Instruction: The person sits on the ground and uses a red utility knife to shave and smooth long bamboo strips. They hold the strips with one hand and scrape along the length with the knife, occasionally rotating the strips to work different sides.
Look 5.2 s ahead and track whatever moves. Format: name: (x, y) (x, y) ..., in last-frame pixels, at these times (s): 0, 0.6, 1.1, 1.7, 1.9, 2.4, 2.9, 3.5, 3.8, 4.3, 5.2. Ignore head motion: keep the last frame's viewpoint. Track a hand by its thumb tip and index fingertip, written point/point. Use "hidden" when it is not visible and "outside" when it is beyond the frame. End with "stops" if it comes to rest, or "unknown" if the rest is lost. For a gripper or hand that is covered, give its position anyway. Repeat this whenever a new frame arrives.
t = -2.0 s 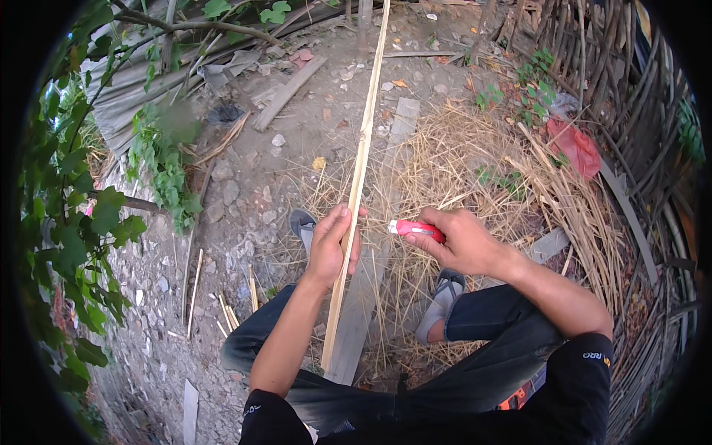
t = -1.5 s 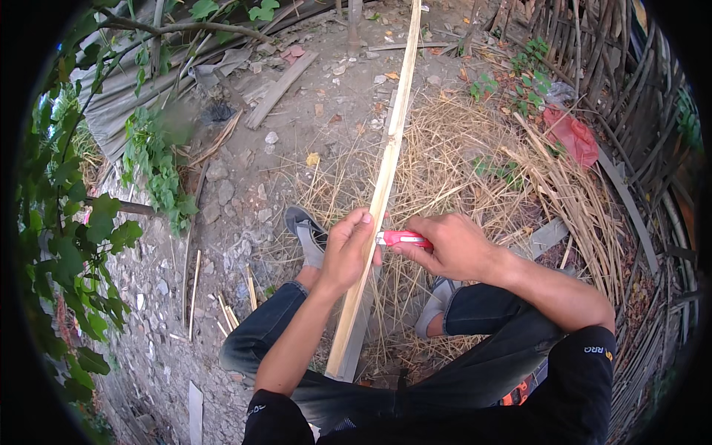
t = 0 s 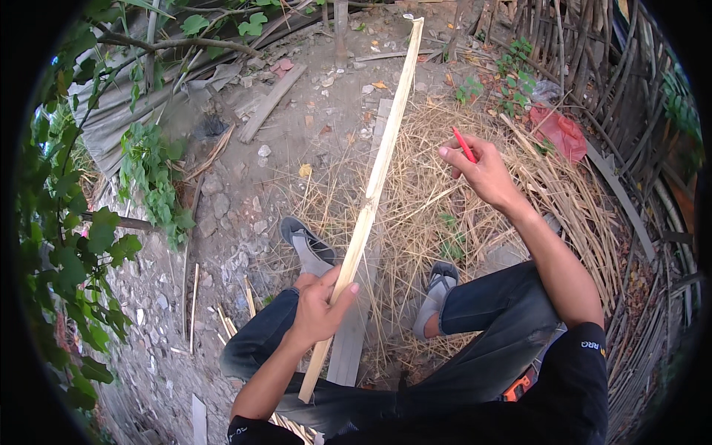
long pale bamboo strip: (366, 217) (275, 224) (314, 235) (259, 240) (269, 248) (287, 248) (283, 238) (289, 241) (287, 246) (338, 254) (344, 247)
red utility knife: (465, 148) (316, 163) (347, 153) outside outside (305, 192) (297, 182) (304, 243) (306, 248) (405, 112) (388, 131)
left hand: (353, 291)/(351, 271) (281, 332)/(265, 310) (309, 360)/(299, 340) (276, 268)/(285, 229) (278, 276)/(287, 232) (297, 289)/(303, 249) (272, 264)/(294, 246) (279, 266)/(292, 247) (279, 268)/(288, 248) (314, 312)/(319, 285) (330, 317)/(318, 275)
right hand: (439, 152)/(447, 159) (302, 182)/(320, 179) (311, 171)/(324, 172) outside outside (275, 201)/(300, 216) (283, 193)/(307, 198) (295, 256)/(319, 250) (297, 259)/(317, 249) (391, 108)/(414, 126) (367, 133)/(383, 147)

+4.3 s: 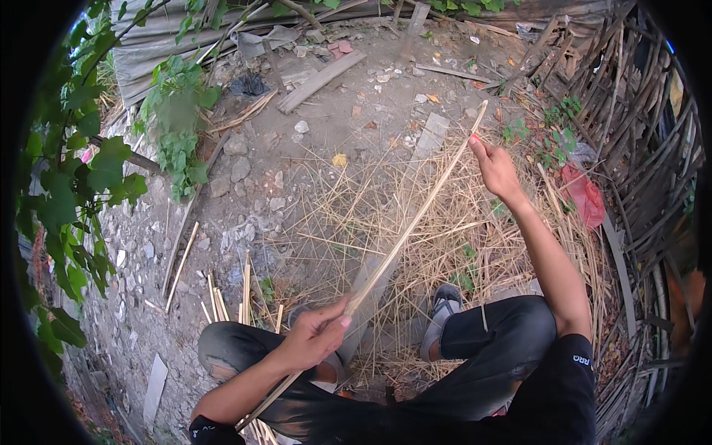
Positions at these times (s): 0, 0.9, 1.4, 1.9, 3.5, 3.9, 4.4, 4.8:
long pale bamboo strip: (384, 267) (394, 262) (363, 254) (358, 249) (384, 231) (354, 243) (338, 250) (393, 278)
red utility knife: (478, 142) (465, 158) (402, 220) (401, 229) (423, 188) (382, 248) (361, 250) (514, 153)
left hand: (345, 322)/(352, 293) (360, 330)/(356, 283) (334, 315)/(341, 278) (331, 316)/(337, 278) (367, 307)/(352, 257) (350, 296)/(339, 257) (341, 295)/(332, 258) (341, 356)/(345, 319)
right hand: (470, 135)/(479, 158) (446, 153)/(453, 172) (398, 231)/(414, 217) (396, 240)/(412, 226) (391, 200)/(390, 202) (377, 255)/(395, 254) (367, 243)/(387, 241) (513, 147)/(515, 169)

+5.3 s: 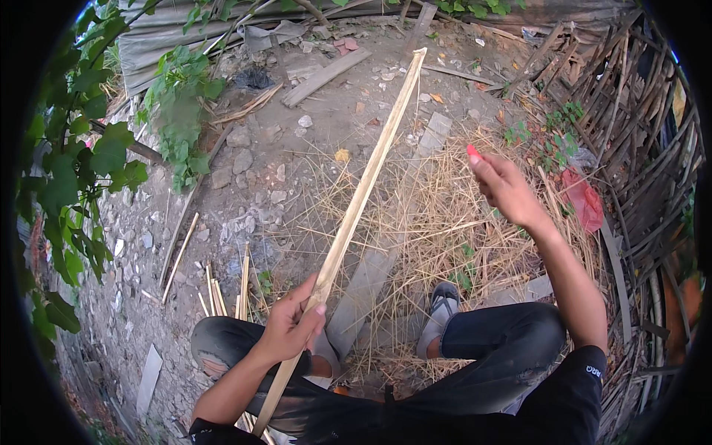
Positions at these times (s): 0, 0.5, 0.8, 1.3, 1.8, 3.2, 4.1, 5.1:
long pale bamboo strip: (339, 245) (414, 261) (412, 267) (385, 264) (396, 264) (360, 229) (362, 243) (398, 275)
red utility knife: (476, 157) (513, 143) (520, 144) (526, 165) (528, 163) (385, 240) (393, 243) (534, 155)
left hand: (323, 311)/(319, 272) (353, 339)/(359, 299) (345, 345)/(351, 308) (335, 341)/(338, 304) (336, 345)/(340, 310) (357, 279)/(345, 238) (339, 313)/(332, 272) (337, 361)/(340, 323)
right hand: (474, 158)/(482, 180) (504, 119)/(493, 133) (509, 127)/(503, 155) (514, 142)/(508, 159) (516, 144)/(510, 150) (380, 238)/(406, 242) (385, 250)/(407, 253) (532, 151)/(525, 172)

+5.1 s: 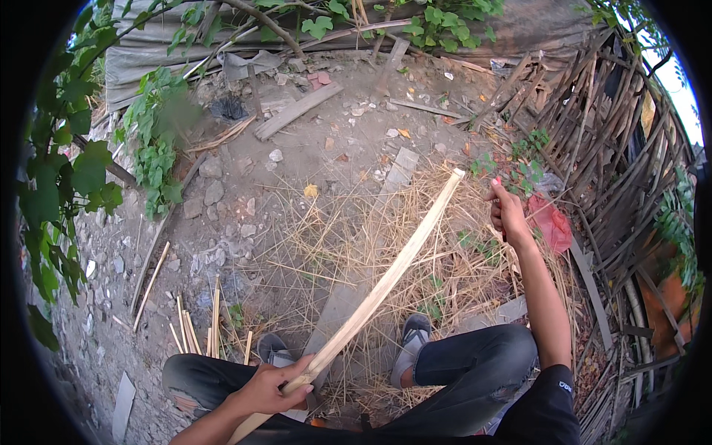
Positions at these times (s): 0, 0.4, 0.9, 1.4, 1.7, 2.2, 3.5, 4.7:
long pale bamboo strip: (367, 308) (370, 300) (370, 299) (341, 301) (333, 298) (334, 312) (346, 325) (380, 295)
red utility knife: (497, 187) (450, 203) (456, 202) (455, 205) (391, 255) (386, 252) (441, 214) (461, 207)
left hand: (312, 392)/(312, 355) (318, 386)/(319, 340) (343, 361)/(346, 333) (320, 356)/(325, 342) (317, 349)/(321, 334) (317, 362)/(316, 340) (317, 372)/(322, 349) (342, 370)/(349, 337)
right hand: (495, 183)/(489, 203) (429, 206)/(437, 227) (443, 186)/(445, 202) (458, 201)/(451, 218) (383, 257)/(393, 264) (379, 255)/(398, 265) (427, 214)/(438, 212) (441, 184)/(435, 201)

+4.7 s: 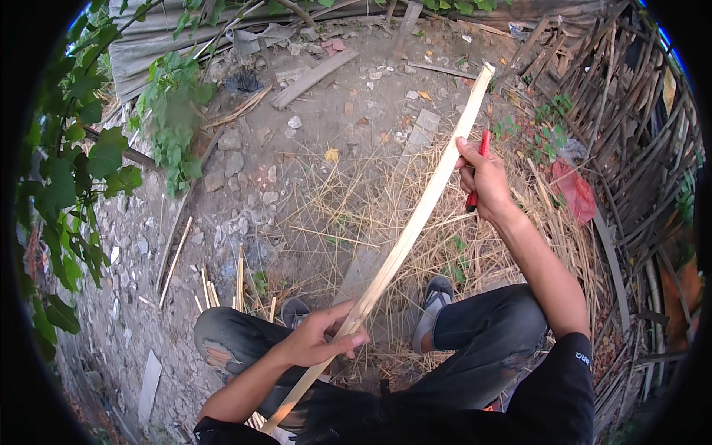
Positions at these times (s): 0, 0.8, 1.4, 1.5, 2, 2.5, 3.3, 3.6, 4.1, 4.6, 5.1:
long pale bamboo strip: (398, 254) (347, 235) (343, 250) (344, 253) (357, 262) (369, 294) (369, 292) (370, 292) (376, 300) (387, 296) (380, 297)
red utility knife: (481, 165) (361, 254) (357, 253) (369, 215) (431, 136) (486, 138) (496, 181) (493, 164) (486, 172) (506, 158) (483, 161)
left hand: (359, 332)/(368, 297) (341, 288)/(341, 255) (334, 294)/(336, 264) (333, 299)/(335, 269) (326, 329)/(333, 298) (319, 362)/(328, 334) (313, 359)/(321, 332) (318, 357)/(326, 331) (315, 366)/(326, 341) stops
right hand: (458, 141)/(454, 158) (354, 264)/(369, 264) (350, 255)/(369, 250) (363, 227)/(380, 229) (426, 142)/(438, 159) (478, 135)/(492, 142) (475, 171)/(497, 183) (487, 181)/(495, 174) (476, 179)/(481, 171) (487, 163)/(491, 168) (486, 170)/(490, 168)

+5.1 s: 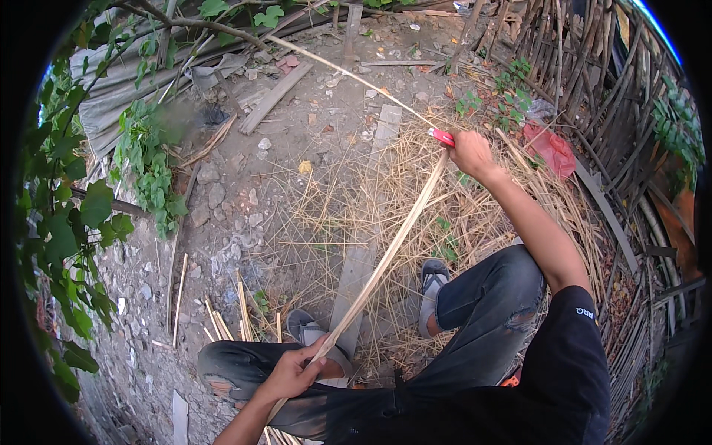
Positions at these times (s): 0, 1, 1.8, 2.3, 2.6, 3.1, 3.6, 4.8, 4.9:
long pale bamboo strip: (369, 287) (370, 275) (366, 275) (366, 276) (367, 276) (333, 300) (325, 296) stops
red utility knife: (444, 138) (495, 115) (470, 119) (478, 130) (480, 131) (405, 153) (373, 180) (387, 158) (381, 179)
left hand: (324, 361)/(328, 336) (318, 365)/(321, 340) (317, 365)/(318, 339) (318, 366)/(319, 340) (319, 368)/(318, 341) (345, 311)/(333, 276) (335, 298)/(319, 266) (329, 314)/(317, 281) (328, 312)/(317, 279)
right hand: (449, 146)/(453, 144) (474, 121)/(479, 116) (449, 125)/(457, 121) (455, 124)/(454, 123) (458, 119)/(458, 121) (380, 163)/(389, 164) (373, 181)/(393, 188) (374, 164)/(406, 180) (367, 186)/(401, 200)

